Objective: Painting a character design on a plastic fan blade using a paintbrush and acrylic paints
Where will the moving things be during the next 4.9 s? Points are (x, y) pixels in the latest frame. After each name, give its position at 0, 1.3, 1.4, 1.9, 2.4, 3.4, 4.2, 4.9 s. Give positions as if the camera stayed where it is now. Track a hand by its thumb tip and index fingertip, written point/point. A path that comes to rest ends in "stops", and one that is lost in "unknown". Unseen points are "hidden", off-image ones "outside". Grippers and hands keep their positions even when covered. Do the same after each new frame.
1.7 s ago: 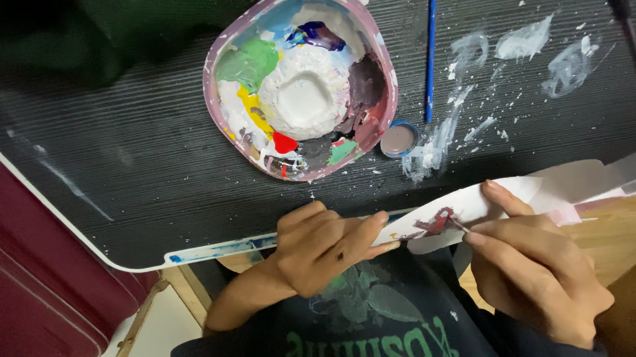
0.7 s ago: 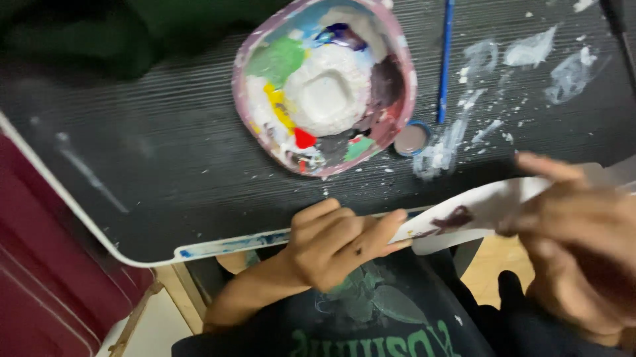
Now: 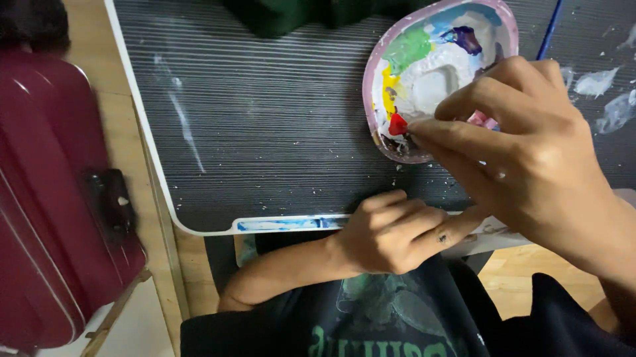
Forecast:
white plastic fan blade: (502, 234) (629, 196) (630, 195) (631, 193) (634, 193) (630, 195) (524, 225) (617, 205)
small thin paintbrush: (409, 129) (565, 217) (564, 217) (565, 214) (567, 218) (560, 218) (426, 121) hidden
left hand: (464, 225)/(485, 212) (476, 231)/(489, 204) (478, 230)/(490, 203) (478, 230)/(490, 203) (481, 230)/(492, 204) (477, 230)/(489, 204) (477, 224)/(490, 200) (486, 226)/(493, 199)
right hand: (417, 135)/(413, 125) (586, 230)/(590, 223) (585, 230)/(584, 221) (585, 226)/(583, 221) (585, 229)/(589, 219) (581, 232)/(586, 226) (441, 124)/(437, 112) (555, 184)/(562, 164)

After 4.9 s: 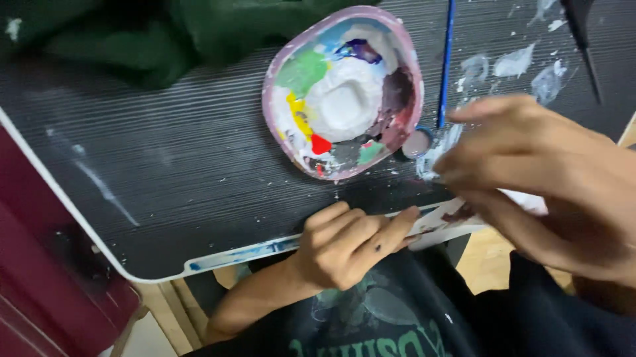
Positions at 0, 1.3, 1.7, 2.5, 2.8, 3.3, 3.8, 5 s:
white plastic fan blade: (522, 201) (507, 196) (505, 196) (505, 197) (505, 201) (505, 197) (508, 196) (501, 207)
small thin paintbrush: hidden (497, 206) (492, 206) (497, 208) (493, 213) (492, 207) (499, 206) (489, 217)
right hand: (452, 195)/(449, 179) (503, 212)/(504, 202) (503, 208)/(499, 198) (513, 212)/(489, 219) (515, 210)/(496, 220) (510, 213)/(497, 203) (524, 206)/(501, 212) (502, 223)/(506, 216)

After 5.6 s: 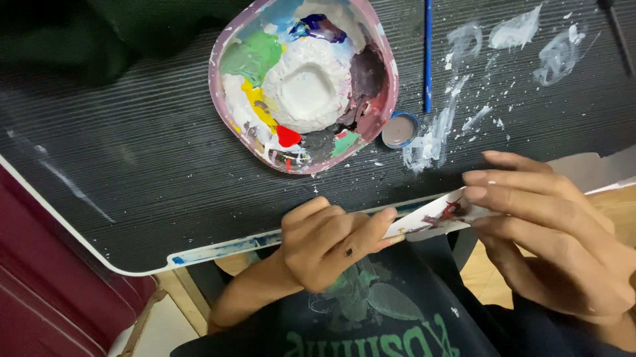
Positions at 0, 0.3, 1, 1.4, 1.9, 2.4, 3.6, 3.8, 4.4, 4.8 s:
white plastic fan blade: (482, 210) (484, 211) (487, 208) (483, 208) (485, 194) (486, 212) (434, 242) (405, 240) (463, 214) (547, 177)
small thin paintbrush: (465, 221) (468, 223) (476, 222) (474, 217) (467, 227) (468, 224) (328, 153) (292, 147) (440, 199) (468, 222)
left hand: (398, 234)/(390, 213) (398, 235)/(392, 213) (401, 233)/(390, 210) (400, 234)/(391, 209) (398, 234)/(391, 209) (399, 236)/(389, 206) (382, 244)/(378, 212) (379, 236)/(373, 207) (396, 234)/(380, 205) (395, 230)/(380, 200)
right hand: (476, 228)/(482, 218) (480, 230)/(488, 223) (492, 237)/(493, 228) (487, 231)/(494, 216) (487, 243)/(482, 226) (481, 237)/(477, 220) (363, 166)/(342, 146) (312, 141)/(309, 137) (457, 223)/(443, 200) (486, 235)/(496, 223)

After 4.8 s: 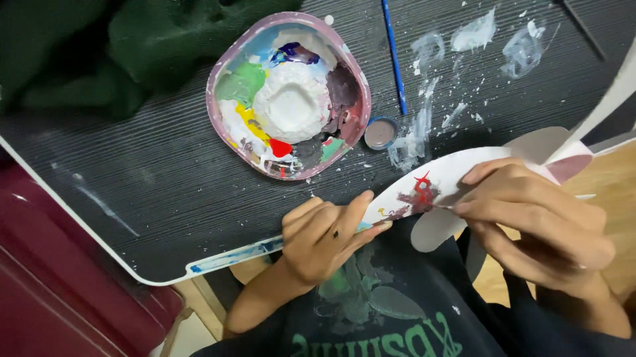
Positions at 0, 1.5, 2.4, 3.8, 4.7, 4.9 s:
white plastic fan blade: (517, 159) (503, 158) (507, 155) (391, 240) (509, 164) (513, 159)
small thin paintbrush: (446, 207) (430, 213) (437, 203) (271, 161) (464, 210) (457, 202)
left hand: (387, 224)/(367, 196) (386, 222)/(368, 195) (387, 224)/(370, 196) (374, 225)/(356, 210) (388, 226)/(369, 200) (387, 226)/(365, 197)
right hand: (465, 218)/(470, 206) (445, 226)/(442, 216) (451, 211)/(456, 206) (294, 167)/(286, 166) (486, 225)/(487, 211) (470, 210)/(476, 205)

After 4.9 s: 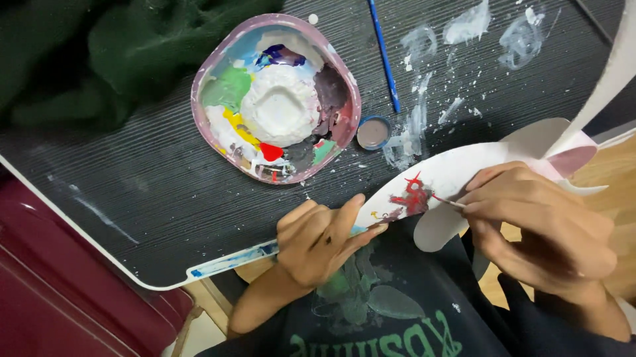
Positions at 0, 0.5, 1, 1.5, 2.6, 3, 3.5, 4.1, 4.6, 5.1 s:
small thin paintbrush: (452, 203) (450, 203) (444, 212) (445, 206) (441, 215) (441, 218) (446, 206) (434, 214) (446, 205) (448, 206)
right hand: (467, 211)/(472, 206) (463, 216)/(473, 209) (455, 221)/(461, 218) (459, 223)/(454, 214) (452, 229)/(458, 221) (442, 237)/(452, 225) (461, 226)/(457, 213) (438, 230)/(448, 225) (458, 222)/(452, 218) (458, 223)/(456, 214)

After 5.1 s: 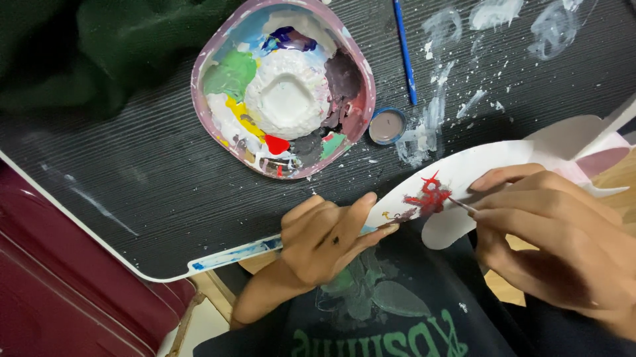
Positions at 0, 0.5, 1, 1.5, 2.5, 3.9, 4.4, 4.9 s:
white plastic fan blade: (534, 155) (531, 153) (531, 154) (533, 154) (534, 161) (546, 179) (615, 197) (585, 203)
small thin paintbrush: (464, 206) (460, 204) (463, 204) (455, 209) (442, 223) hidden hidden outside
left hand: (392, 229)/(371, 197) (391, 228)/(368, 197) (395, 228)/(373, 199) (394, 229)/(372, 197) (395, 229)/(376, 202) (394, 219)/(378, 196) (436, 223)/(430, 200) (426, 234)/(406, 211)
right hand: (474, 225)/(474, 215) (463, 228)/(476, 213) (463, 228)/(475, 213) (461, 226)/(471, 216) (443, 244)/(455, 231) (608, 207)/(621, 221) outside outside

